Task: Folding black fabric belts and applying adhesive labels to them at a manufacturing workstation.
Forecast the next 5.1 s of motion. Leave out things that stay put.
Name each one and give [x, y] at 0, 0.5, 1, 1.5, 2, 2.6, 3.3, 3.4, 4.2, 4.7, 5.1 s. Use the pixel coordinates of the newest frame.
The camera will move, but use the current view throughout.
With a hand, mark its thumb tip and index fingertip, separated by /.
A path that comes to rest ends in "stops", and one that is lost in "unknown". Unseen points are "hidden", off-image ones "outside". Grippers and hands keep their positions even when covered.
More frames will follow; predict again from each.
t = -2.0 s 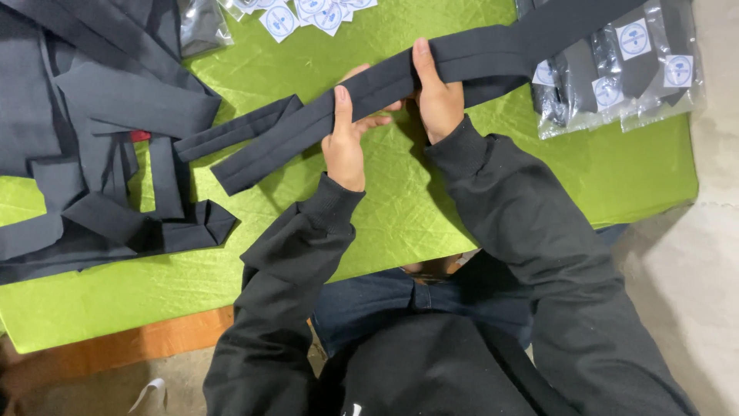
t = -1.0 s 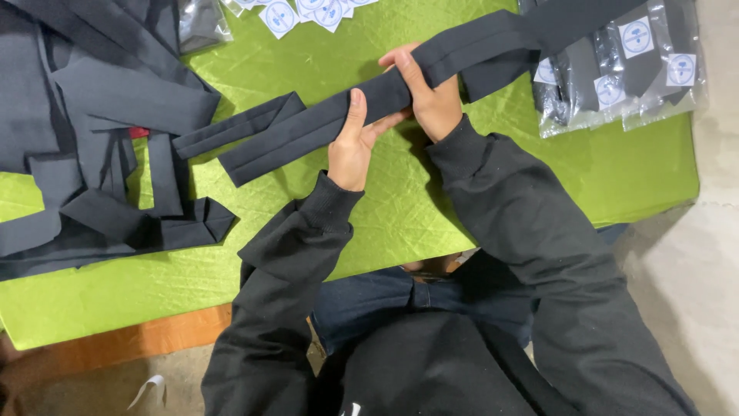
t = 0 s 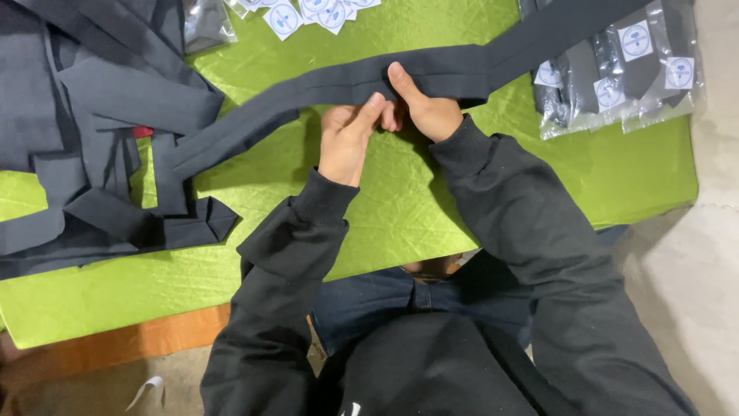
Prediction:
black fabric belt with pointed tip: [346, 83] [331, 107] [324, 122] [316, 118] [312, 114] [305, 125] [302, 130] [302, 130] [307, 136] [291, 125] [301, 144]
left hand: [383, 95]/[384, 131] [358, 91]/[357, 80] [358, 93]/[359, 75] [344, 86]/[351, 73] [370, 94]/[366, 83] [365, 89]/[374, 94] [376, 95]/[377, 95] [378, 101]/[373, 89] [355, 95]/[398, 90] [313, 89]/[375, 86] [367, 92]/[395, 99]
right hand: [391, 66]/[386, 120] [391, 64]/[380, 104] [420, 37]/[403, 72] [390, 68]/[394, 83] [395, 63]/[383, 92] [376, 79]/[382, 108] [391, 63]/[388, 88] [397, 56]/[392, 81] [395, 63]/[378, 65] [412, 49]/[400, 70] [393, 63]/[376, 55]

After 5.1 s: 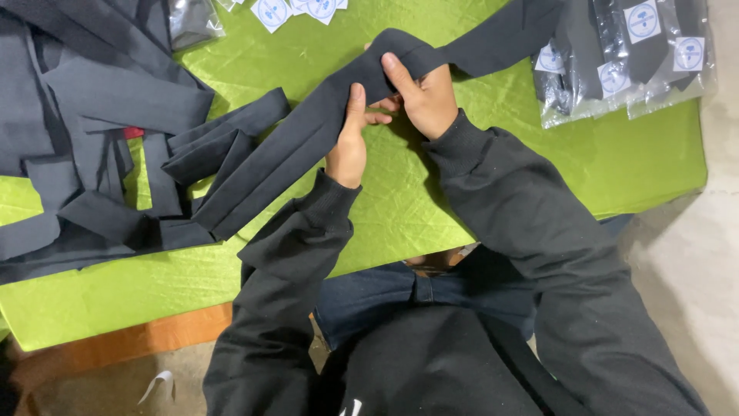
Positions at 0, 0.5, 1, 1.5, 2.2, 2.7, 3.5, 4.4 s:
black fabric belt with pointed tip: [294, 141] [293, 140] [287, 121] [287, 129] [283, 159] [285, 159] [290, 130] [294, 132]
left hand: [361, 86]/[390, 91] [356, 86]/[369, 80] [361, 90]/[375, 98] [364, 86]/[371, 86] [361, 97]/[331, 55] [349, 99]/[304, 57] [367, 92]/[361, 103] [362, 97]/[356, 127]
right hand: [387, 54]/[370, 47] [371, 71]/[366, 72] [379, 67]/[398, 96] [399, 52]/[394, 66] [398, 49]/[392, 81] [403, 46]/[398, 60] [399, 48]/[384, 92] [411, 33]/[405, 60]

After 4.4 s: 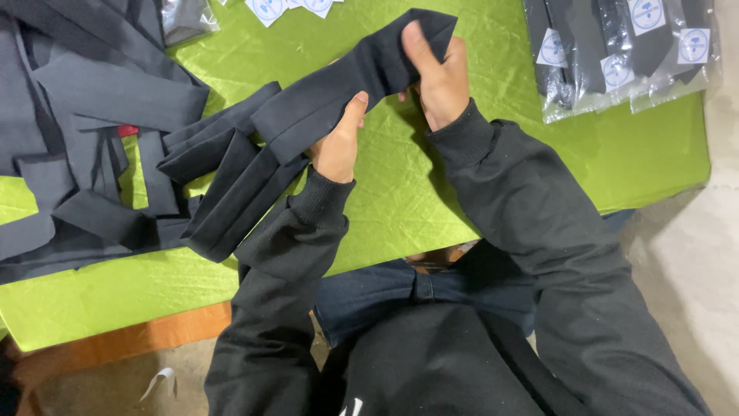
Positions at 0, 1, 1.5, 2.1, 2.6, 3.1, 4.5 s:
black fabric belt with pointed tip: [289, 129] [289, 127] [294, 129] [297, 142] [292, 142] [296, 143] [277, 124]
left hand: [358, 93]/[352, 124] [356, 94]/[354, 120] [368, 92]/[384, 102] [379, 93]/[354, 60] [359, 87]/[358, 61] [356, 91]/[370, 85] [300, 93]/[302, 85]
right hand: [407, 27]/[401, 55] [416, 24]/[406, 47] [434, 16]/[399, 36] [387, 56]/[380, 61] [418, 31]/[401, 35] [364, 89]/[362, 96] [413, 23]/[414, 22]

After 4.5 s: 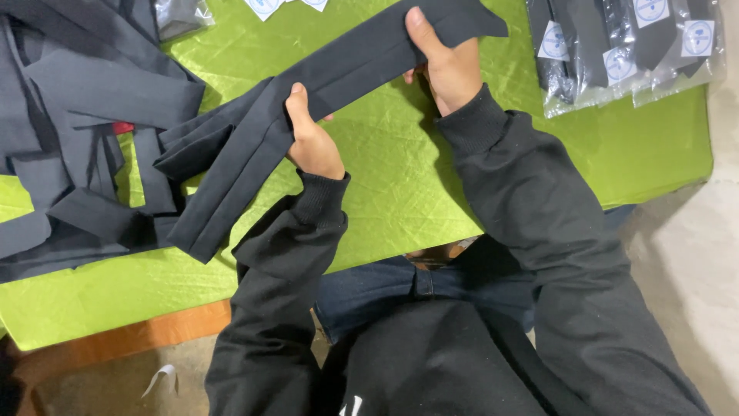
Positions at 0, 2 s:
black fabric belt with pointed tip: [275, 121] [311, 165]
left hand: [298, 89]/[299, 82] [178, 204]/[137, 166]

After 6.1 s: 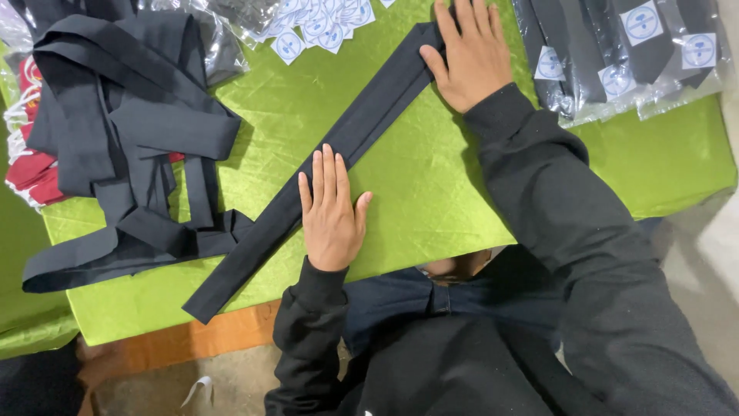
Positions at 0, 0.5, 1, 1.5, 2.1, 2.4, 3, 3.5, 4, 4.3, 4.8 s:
black fabric belt with pointed tip: [335, 150] [331, 150] [340, 146] [332, 155] [328, 165] stops
left hand: [371, 191]/[340, 155] [372, 191]/[341, 155] [372, 191]/[341, 156] [369, 185]/[342, 151] [407, 135]/[397, 93] [413, 132]/[395, 90] [413, 131]/[396, 89] [400, 124]/[387, 89] [392, 102]/[384, 88] [386, 103]/[383, 86] [407, 127]/[394, 90]
right hand: [416, 55]/[428, 6] [419, 54]/[424, 7] outside [416, 75]/[395, 58] [382, 116]/[363, 89] [406, 59]/[407, 18] [412, 59]/[417, 17] [395, 90]/[389, 70] [410, 65]/[407, 61] [409, 64]/[407, 60] [397, 90]/[389, 50]

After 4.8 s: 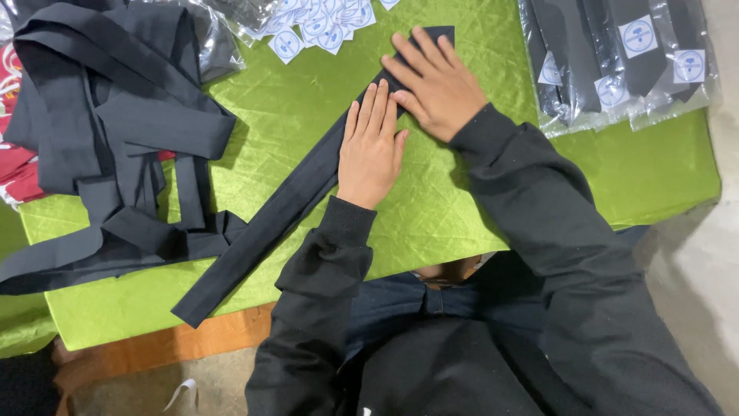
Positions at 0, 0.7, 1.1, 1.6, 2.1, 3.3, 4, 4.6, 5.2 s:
left hand: [403, 131]/[391, 94] [408, 132]/[392, 92] [379, 112]/[373, 95] [382, 110]/[374, 93] [383, 111]/[376, 99] [383, 112]/[377, 98] [384, 113]/[378, 92] [392, 118]/[380, 82] [355, 180]/[327, 143]
right hand: [395, 93]/[387, 54] [394, 104]/[389, 61] [408, 85]/[407, 57] [416, 74]/[415, 55] [419, 70]/[415, 58] [415, 74]/[412, 61] [406, 83]/[406, 63] [396, 99]/[396, 49] [391, 107]/[391, 55]

